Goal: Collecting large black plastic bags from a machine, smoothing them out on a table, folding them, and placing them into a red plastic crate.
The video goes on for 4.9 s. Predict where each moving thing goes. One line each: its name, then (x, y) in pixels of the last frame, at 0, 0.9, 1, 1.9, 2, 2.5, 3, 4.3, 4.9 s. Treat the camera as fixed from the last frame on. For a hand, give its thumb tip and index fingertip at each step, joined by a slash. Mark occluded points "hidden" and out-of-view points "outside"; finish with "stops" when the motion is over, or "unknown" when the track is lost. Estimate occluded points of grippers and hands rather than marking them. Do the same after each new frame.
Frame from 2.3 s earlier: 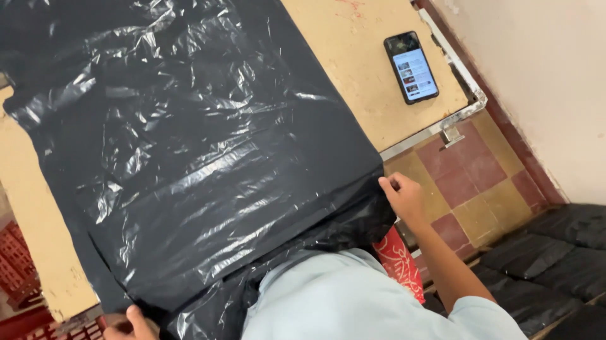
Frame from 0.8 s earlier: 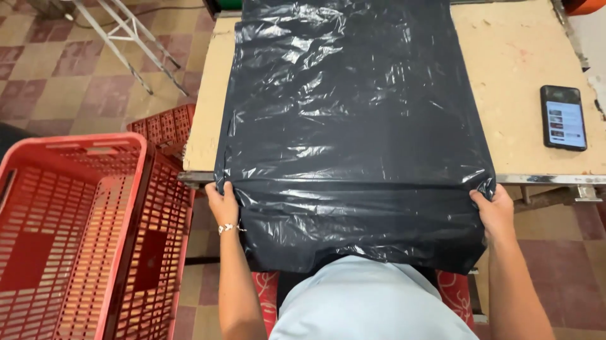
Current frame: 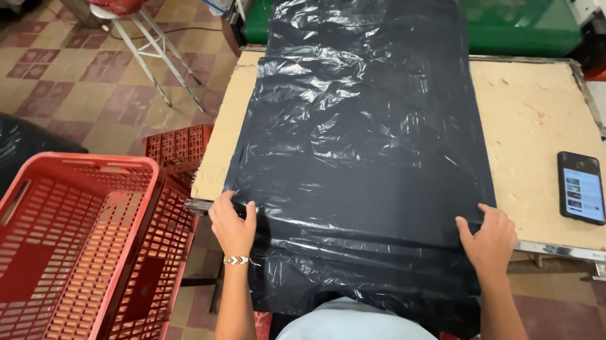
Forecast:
stack of black plastic bags: (360, 151) (358, 167) (359, 169) (367, 180) (365, 185) (364, 196) (365, 200) (364, 211) (318, 216)
left hand: (250, 204)/(232, 193) (258, 213)/(246, 203) (258, 212)/(247, 202) (216, 243)/(203, 232) (211, 250)/(199, 240) (203, 269)/(201, 264) (213, 270)/(212, 269) (250, 271)/(250, 265) (212, 257)/(222, 249)
right hand: (460, 218)/(480, 207) (473, 231)/(485, 222) (471, 228)/(486, 219) (466, 232)/(468, 228) (463, 234)/(465, 229) (449, 243)/(445, 242) (470, 247)/(466, 246) (455, 230)/(392, 200) (455, 202)/(464, 200)

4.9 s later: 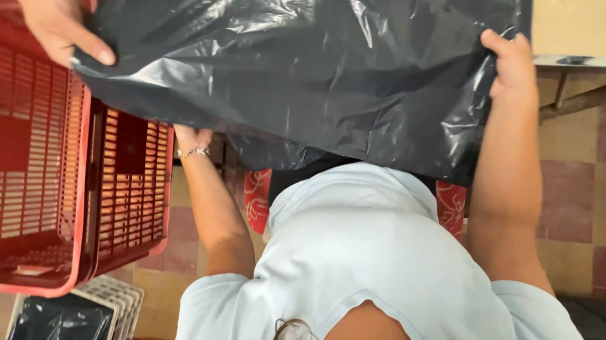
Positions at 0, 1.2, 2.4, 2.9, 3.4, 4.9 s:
stack of black plastic bags: (312, 66) (363, 63) (365, 52) outside outside outside
left hand: (197, 122)/(209, 116) (216, 124)/(207, 134) (129, 108)/(132, 115) outside (205, 12)/(199, 42) (219, 43)/(214, 54)
right hand: (483, 32)/(495, 31) (515, 50)/(529, 33) unknown

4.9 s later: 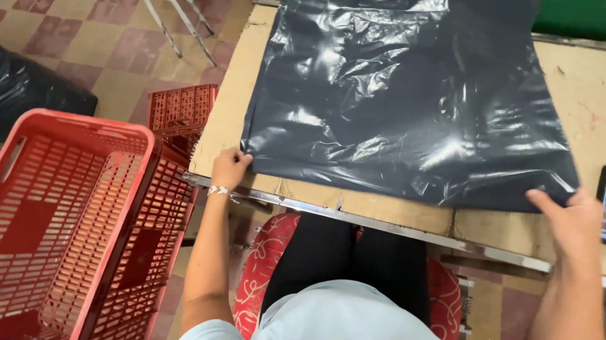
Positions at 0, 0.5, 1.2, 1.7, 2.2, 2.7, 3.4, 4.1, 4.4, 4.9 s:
stack of black plastic bags: (402, 99) (397, 108) (393, 127) (392, 128) (392, 113) (386, 114) (379, 104) (381, 105) (381, 104) (387, 123)
left hand: (250, 158)/(243, 165) (243, 155)/(240, 162) (359, 216)/(365, 189) (311, 171)/(308, 142) (347, 143)/(348, 112) (365, 96)/(369, 70) (350, 44)/(342, 26) (396, 72)/(399, 57) (410, 57)/(402, 58) (264, 31)/(270, 33)
right hand: (527, 193)/(540, 183) (541, 223)/(550, 222) (349, 220)/(358, 190) (422, 191)/(446, 166) (389, 141)/(401, 114) (392, 95)/(398, 74) (492, 40)/(534, 40) (494, 45)/(519, 51) (506, 34)/(516, 34) (515, 96)/(511, 98)

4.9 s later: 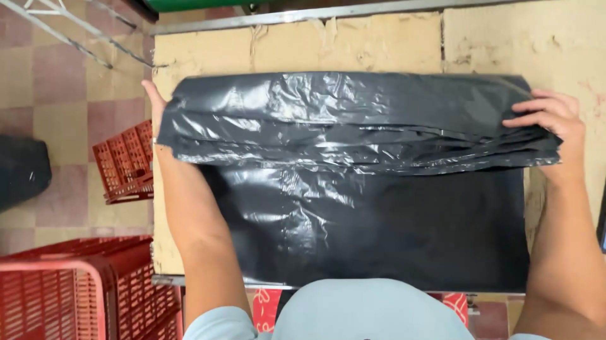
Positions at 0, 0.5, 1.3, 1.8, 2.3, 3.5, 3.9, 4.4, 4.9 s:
stack of black plastic bags: (360, 175) (366, 186) (363, 183) (364, 140) (364, 184) (360, 182) (353, 185) (347, 222) (424, 191)
left hand: (174, 80)/(185, 70) (209, 110)/(186, 95) (240, 108)/(229, 85) (155, 89)/(143, 92) (210, 230)/(211, 229) (280, 167)/(248, 136) (268, 234)/(254, 196) (300, 292)/(292, 276) (332, 183)/(329, 186)
right hand: (516, 122)/(509, 122) (538, 137)/(494, 129) (453, 98)/(462, 66) unknown

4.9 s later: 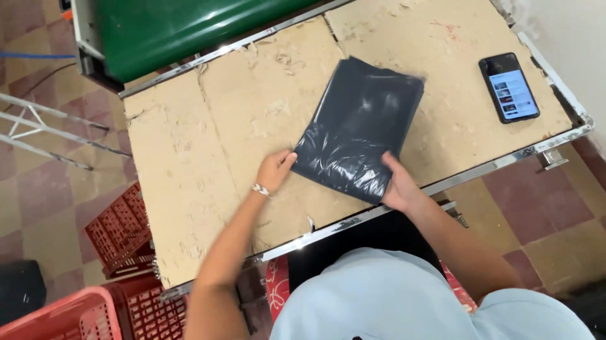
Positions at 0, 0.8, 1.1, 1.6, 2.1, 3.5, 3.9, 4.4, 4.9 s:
stack of black plastic bags: (360, 130) (353, 136) (351, 136) (362, 139) (227, 209) (126, 333) outside outside outside
left hand: (293, 156)/(293, 162) (349, 151)/(344, 124) (341, 138)/(337, 122) (346, 113)/(343, 98) (187, 291)/(146, 291) outside outside outside (151, 271)/(121, 251)
right hand: (384, 153)/(364, 160) (337, 201)/(349, 147) (336, 201)/(348, 146) (390, 145)/(432, 115) (313, 185)/(293, 146) (333, 159)/(328, 154) (334, 173)/(329, 169) (348, 164)/(342, 162) (379, 125)/(375, 117)

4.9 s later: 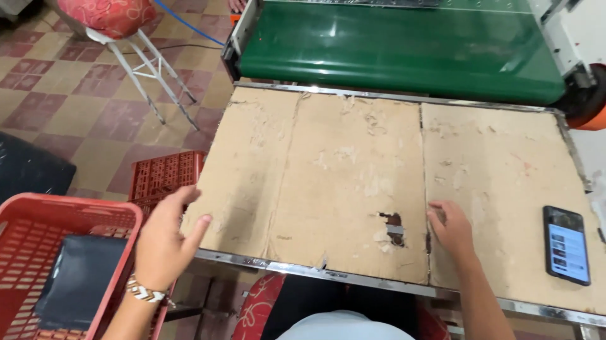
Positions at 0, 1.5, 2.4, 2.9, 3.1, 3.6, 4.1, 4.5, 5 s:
left hand: (207, 216)/(196, 189) (323, 181)/(321, 176) (334, 187)/(325, 171) (351, 196)/(333, 162) (349, 198)/(333, 168) stops
right hand: (430, 212)/(430, 204) (416, 197)/(431, 179) (414, 199)/(431, 181) (406, 199)/(433, 180) (409, 194)/(434, 177) (411, 188)/(442, 170) (406, 194)/(432, 178) stops

